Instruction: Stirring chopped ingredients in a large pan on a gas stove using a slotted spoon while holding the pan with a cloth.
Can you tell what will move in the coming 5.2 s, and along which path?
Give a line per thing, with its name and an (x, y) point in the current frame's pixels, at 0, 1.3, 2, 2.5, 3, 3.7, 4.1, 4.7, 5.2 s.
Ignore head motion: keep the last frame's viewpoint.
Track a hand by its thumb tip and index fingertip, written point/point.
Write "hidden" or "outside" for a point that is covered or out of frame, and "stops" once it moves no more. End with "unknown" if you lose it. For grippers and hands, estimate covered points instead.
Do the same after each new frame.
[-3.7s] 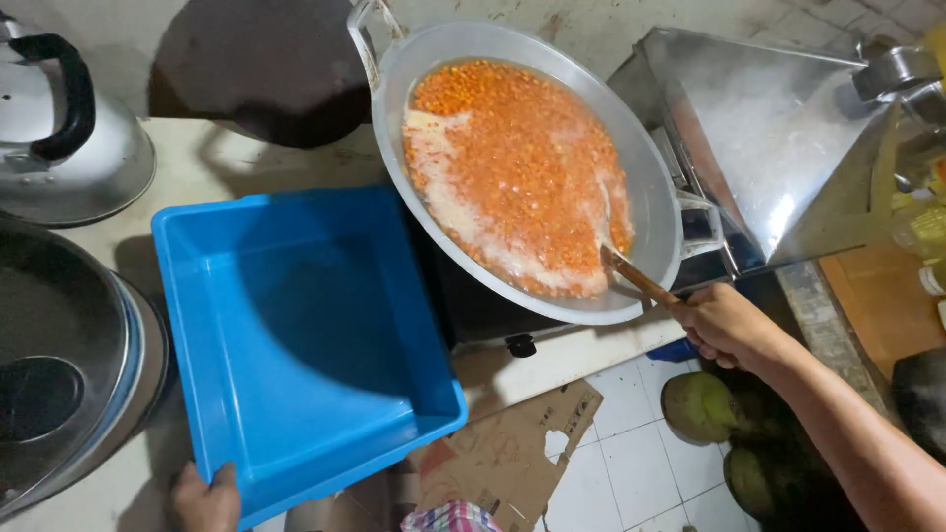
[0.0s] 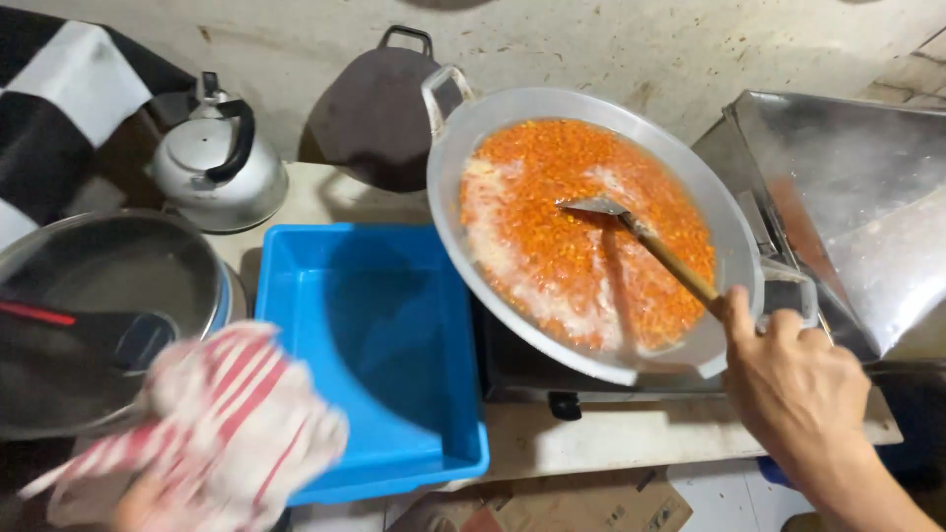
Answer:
slotted metal spoon with wooden handle: (650, 242) (654, 219) (661, 213) (794, 254) (693, 303) (653, 243) (650, 240) (766, 253) (700, 307)
red and white checked cloth: (222, 421) (332, 165) (388, 126) (380, 119) (390, 110) (396, 119) stops
left hand: (205, 419)/(230, 400) (329, 155)/(298, 138) (418, 68)/(395, 70) (418, 76)/(398, 70) (403, 64)/(406, 47) (426, 84)/(375, 74) (426, 84)/(381, 70) (429, 86)/(388, 78) (427, 85)/(391, 80)
right hand: (741, 333)/(736, 288) (723, 274)/(722, 289) (753, 289)/(781, 300) (872, 339)/(894, 367) (759, 354)/(762, 385) (735, 306)/(750, 341) (731, 319)/(762, 337) (855, 362)/(884, 390) (778, 366)/(785, 403)

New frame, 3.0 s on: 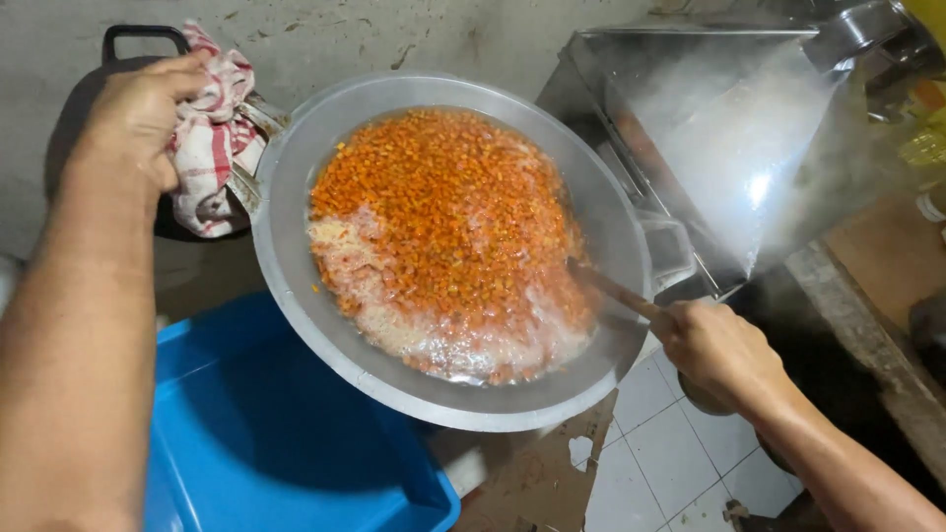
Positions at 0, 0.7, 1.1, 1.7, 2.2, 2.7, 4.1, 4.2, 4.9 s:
slotted metal spoon with wooden handle: (600, 282) (548, 235) (545, 230) (656, 215) (606, 286) (560, 269) (553, 261) (551, 258) (580, 250)
red and white checked cloth: (214, 140) (230, 147) (229, 142) (229, 145) (228, 142) (230, 141) (232, 126) stops
left hand: (211, 82)/(210, 58) (253, 98)/(184, 96) (253, 98)/(190, 89) (257, 99)/(201, 99) (253, 100)/(206, 102) (254, 100)/(203, 97) (266, 89)/(223, 90) (265, 92)/(229, 88) (273, 91)/(227, 88)
right hand: (667, 323)/(675, 350) (636, 286)/(656, 317) (635, 300)/(666, 306) (749, 310)/(777, 328) (685, 334)/(698, 364) (630, 310)/(651, 344) (659, 339)/(677, 358) (664, 339)/(674, 354) (682, 344)/(716, 355)

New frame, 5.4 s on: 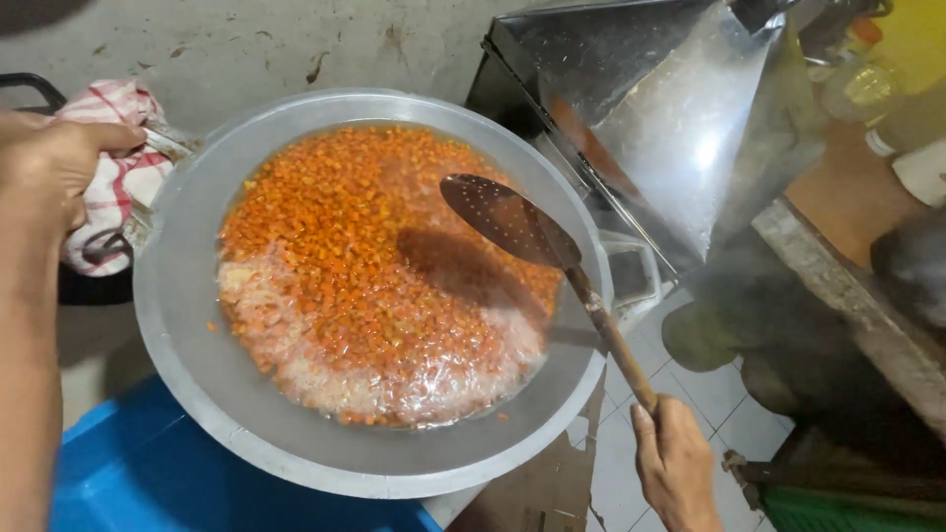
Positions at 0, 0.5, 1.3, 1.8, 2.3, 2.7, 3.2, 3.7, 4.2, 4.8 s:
slotted metal spoon with wooden handle: (581, 285) (574, 236) (566, 196) (589, 161) (604, 138) (537, 237) (541, 236) (561, 203) (616, 248) (537, 286)
red and white checked cloth: (115, 177) (86, 187) (278, 184) (365, 183) (334, 243) (278, 305) (248, 357) (242, 360) (246, 356) (249, 352)
left hand: (150, 137)/(104, 134) (126, 140)/(139, 160) unknown
right hand: (642, 410)/(650, 428) (626, 361)/(625, 376) (655, 265)/(667, 289) unknown

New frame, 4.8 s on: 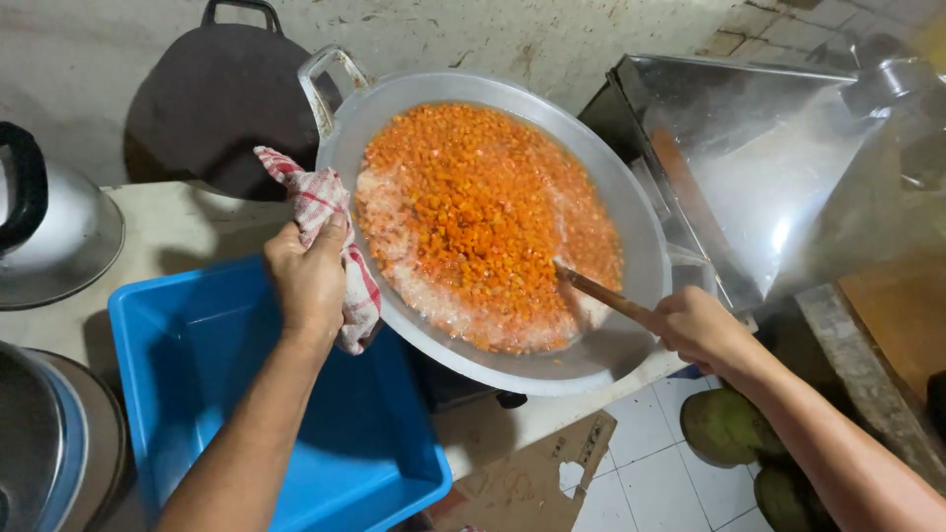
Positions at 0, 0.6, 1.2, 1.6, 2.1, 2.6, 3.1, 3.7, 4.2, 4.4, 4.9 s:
slotted metal spoon with wooden handle: (582, 284) (589, 227) (604, 194) (666, 174) (559, 200) (558, 223) (591, 207) (697, 233) (618, 290) (597, 286) (580, 253)
left hand: (346, 209)/(342, 218) (334, 212)/(339, 220) (329, 207)/(334, 214) (325, 206)/(331, 208) (328, 203)/(327, 216) (332, 203)/(331, 212) (326, 207)/(316, 214) (326, 207)/(308, 219) (341, 205)/(329, 214) (338, 208)/(331, 218) (336, 210)/(343, 231)
right hand: (638, 308)/(655, 336) (674, 280)/(703, 322) (720, 298)/(757, 329) (744, 240)/(760, 270) (635, 257)/(643, 265) (648, 274)/(664, 300) (694, 290)/(714, 326) (774, 305)/(781, 324) (680, 333)/(683, 361) (662, 329)/(666, 351) (659, 314)/(682, 350)

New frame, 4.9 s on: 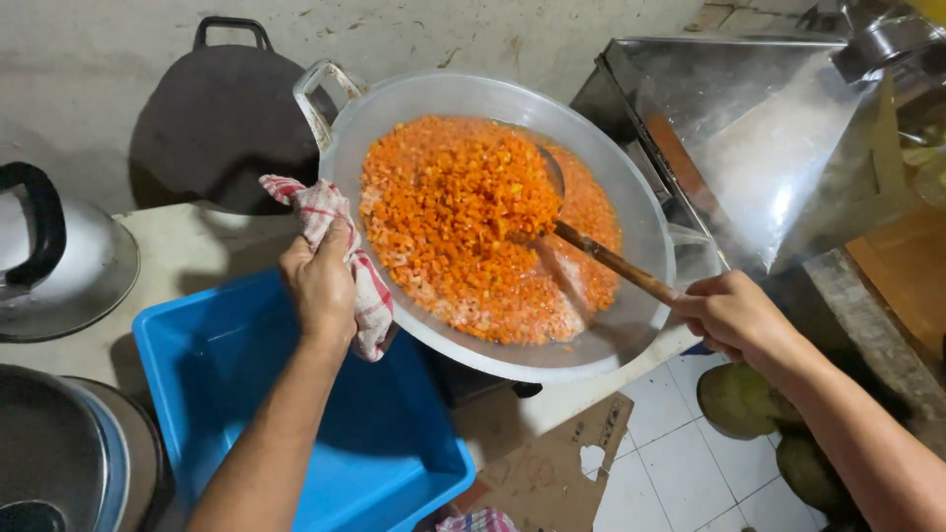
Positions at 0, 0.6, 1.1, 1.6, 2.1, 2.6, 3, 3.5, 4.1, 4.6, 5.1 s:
slotted metal spoon with wooden handle: (581, 242) (578, 228) (581, 203) (571, 255) (557, 255) (574, 256) (615, 155) (545, 139) (545, 229) (597, 184) (671, 202)
left hand: (339, 221)/(348, 241) (336, 218)/(348, 230) (330, 219)/(338, 227) (330, 219)/(328, 231) (333, 222)/(339, 230) (333, 220)/(336, 229) (329, 220)/(320, 232) (331, 215)/(336, 233) (332, 217)/(335, 232) (339, 217)/(338, 240) (338, 218)/(336, 229)
right hand: (663, 296)/(689, 329) (673, 302)/(678, 331) (701, 302)/(738, 340) (684, 345)/(723, 351) (654, 312)/(676, 328) (682, 311)/(682, 339) (718, 241)/(750, 270) (620, 190)/(639, 201) (644, 279)/(657, 298) (694, 260)/(721, 295) (740, 285)/(734, 295)

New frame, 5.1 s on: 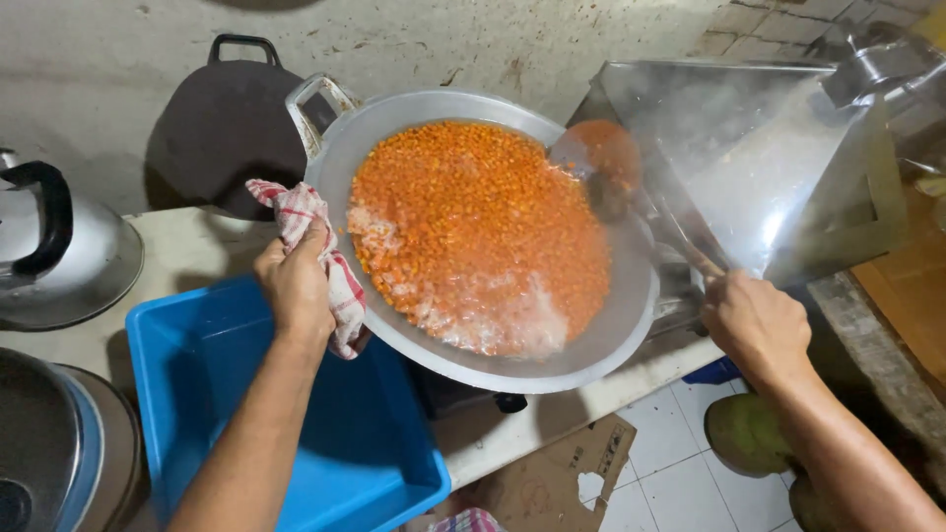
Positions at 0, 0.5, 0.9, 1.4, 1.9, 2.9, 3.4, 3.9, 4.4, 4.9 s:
slotted metal spoon with wooden handle: (656, 219) (583, 278) (558, 238) (560, 220) (594, 171) (603, 328) (576, 314) (554, 244) (536, 220) (525, 200)
red and white checked cloth: (325, 263) (329, 260) (329, 260) (328, 257) (324, 260) (342, 297) stops
left hand: (321, 222)/(320, 232) (328, 220)/(326, 231) (328, 219)/(329, 233) (321, 219)/(324, 236) (306, 218)/(318, 223) (334, 259)/(345, 264) (335, 260)/(347, 274) (333, 261)/(346, 281) (330, 258)/(346, 269) (327, 258)/(344, 269)
right hand: (723, 305)/(719, 315) (641, 307)/(641, 312) (649, 282)/(660, 307) (659, 281)/(660, 304) (705, 269)/(739, 309) (686, 369)/(733, 405) (662, 359)/(677, 390) (644, 301)/(664, 336) (636, 288)/(661, 326) (645, 283)/(662, 307)

